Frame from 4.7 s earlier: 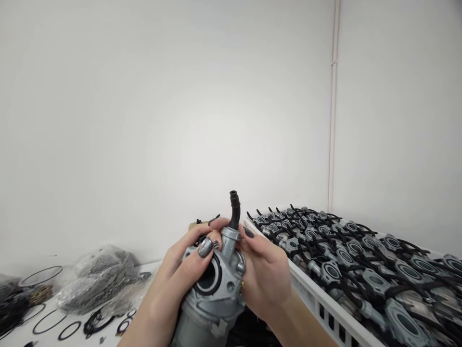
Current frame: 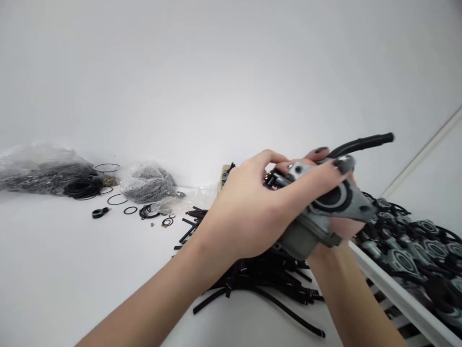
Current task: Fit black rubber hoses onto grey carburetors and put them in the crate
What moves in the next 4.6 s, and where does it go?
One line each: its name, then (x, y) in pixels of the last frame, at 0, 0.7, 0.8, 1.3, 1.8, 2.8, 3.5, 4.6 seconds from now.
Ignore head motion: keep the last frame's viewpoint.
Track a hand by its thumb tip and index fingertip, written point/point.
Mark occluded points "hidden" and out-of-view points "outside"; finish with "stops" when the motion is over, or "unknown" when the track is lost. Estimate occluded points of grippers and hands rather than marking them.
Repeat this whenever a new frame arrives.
grey carburetor with black-tipped cap: (318, 207) (305, 208) (303, 208) (303, 209) (296, 205) (304, 206) (307, 203) (300, 206)
right hand: (344, 159)/(325, 153) (342, 160)/(317, 153) (339, 161)/(316, 157) (342, 155)/(316, 154) (343, 156)/(316, 149) (353, 154)/(327, 147) (346, 155)/(318, 143) (334, 152)/(318, 152)

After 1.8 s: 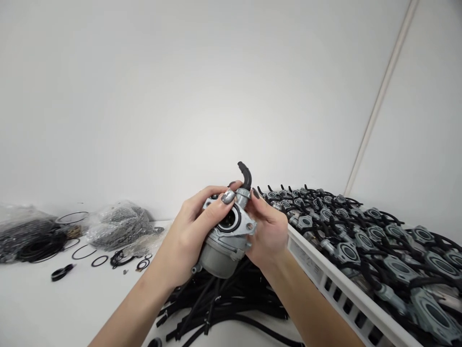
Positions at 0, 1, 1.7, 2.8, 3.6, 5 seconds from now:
grey carburetor with black-tipped cap: (225, 233) (226, 234) (225, 232) (227, 233) (225, 236) (229, 242)
left hand: (232, 194)/(236, 198) (232, 195)/(235, 201) (228, 190)/(235, 202) (227, 193)/(235, 189) (225, 193)/(236, 192) (236, 198)/(244, 187)
right hand: (252, 189)/(235, 186) (252, 190)/(239, 186) (250, 190)/(233, 183) (241, 190)/(237, 188) (246, 190)/(234, 187) (254, 187)/(235, 195)

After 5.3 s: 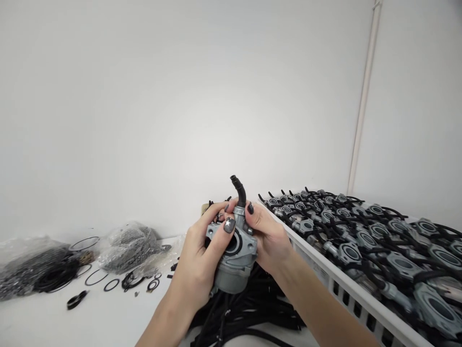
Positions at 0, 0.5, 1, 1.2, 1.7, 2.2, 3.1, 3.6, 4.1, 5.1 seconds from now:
grey carburetor with black-tipped cap: (234, 253) (230, 249) (226, 242) (227, 243) (141, 209) (159, 215) (163, 208) (162, 209) (165, 207) (171, 211)
long black rubber hose: hidden hidden hidden hidden hidden hidden (290, 190) (283, 193) (284, 196) (268, 251)
left hand: (227, 215)/(233, 198) (222, 214)/(229, 200) (226, 219)/(224, 198) (229, 220)/(229, 208) (109, 206)/(147, 193) (131, 210)/(162, 200) (159, 198)/(142, 208) (159, 197)/(141, 209) (157, 198)/(145, 206) (169, 199)/(148, 206)
right hand: (244, 203)/(229, 212) (238, 203)/(227, 198) (241, 196)/(231, 192) (242, 194)/(233, 191) (222, 227)/(213, 227) (232, 249)/(225, 254) (293, 181)/(295, 183) (292, 181)/(292, 186) (301, 180)/(297, 186) (218, 216)/(218, 226)

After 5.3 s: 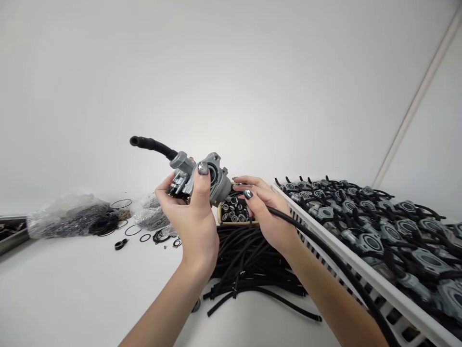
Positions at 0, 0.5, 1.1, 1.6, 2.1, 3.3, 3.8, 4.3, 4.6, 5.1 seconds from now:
grey carburetor with black-tipped cap: (202, 178) (207, 181) (207, 181) (204, 182) (205, 181) (224, 185) (230, 184) (239, 194) (247, 200) (255, 216)
long black rubber hose: (314, 239) (309, 232) (303, 239) (278, 246) (276, 251) (276, 166) (275, 148) (241, 167) (220, 164) (221, 179)
left hand: (201, 166)/(180, 172) (207, 168)/(184, 173) (209, 167)/(184, 172) (215, 171)/(180, 177) (216, 169)/(182, 174) (233, 172)/(206, 172) (238, 174)/(212, 175) (238, 171)/(225, 181) (237, 171)/(234, 183) (251, 174)/(253, 182)
right hand: (245, 192)/(251, 217) (247, 188)/(243, 205) (244, 195)/(257, 211) (237, 201)/(248, 212) (234, 204)/(244, 216) (245, 191)/(261, 189) (249, 192)/(255, 182) (244, 196)/(256, 167) (249, 211)/(247, 167) (248, 268)/(265, 152)

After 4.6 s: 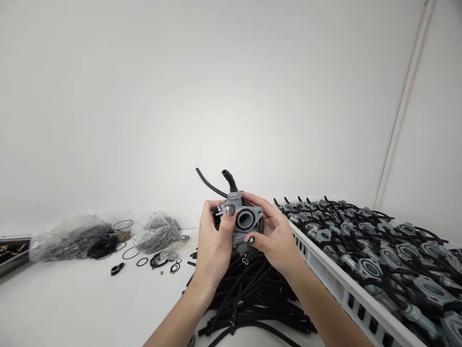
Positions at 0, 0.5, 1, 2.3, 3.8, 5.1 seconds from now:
grey carburetor with black-tipped cap: (241, 224) (249, 239) (259, 231) (250, 226) (221, 206) (231, 211)
long black rubber hose: (219, 192) (220, 204) (225, 215) (247, 236) (239, 209) (233, 211)
left hand: (232, 198)/(232, 207) (244, 201)/(248, 206) (244, 228)/(255, 203) (245, 209)/(252, 207) (232, 199)/(208, 190) (244, 204)/(219, 193)
right hand: (242, 235)/(242, 194) (241, 292)/(257, 180) (258, 258)/(272, 172) (262, 236)/(254, 179) (248, 216)/(249, 219) (243, 214)/(240, 196)

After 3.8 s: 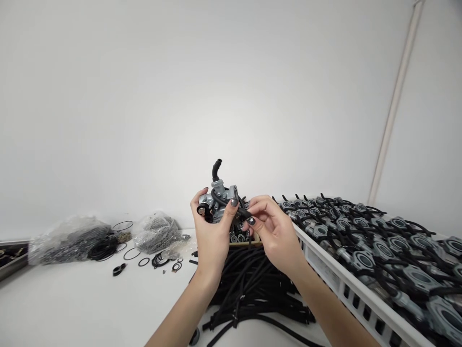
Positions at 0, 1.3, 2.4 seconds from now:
grey carburetor with black-tipped cap: (222, 204) (232, 209) (265, 247)
long black rubber hose: (240, 207) (234, 209) (271, 269)
left hand: (233, 197)/(210, 190) (245, 202)/(220, 192) (254, 213)/(267, 217)
right hand: (249, 213)/(250, 216) (244, 211)/(240, 195) (271, 197)/(264, 196)

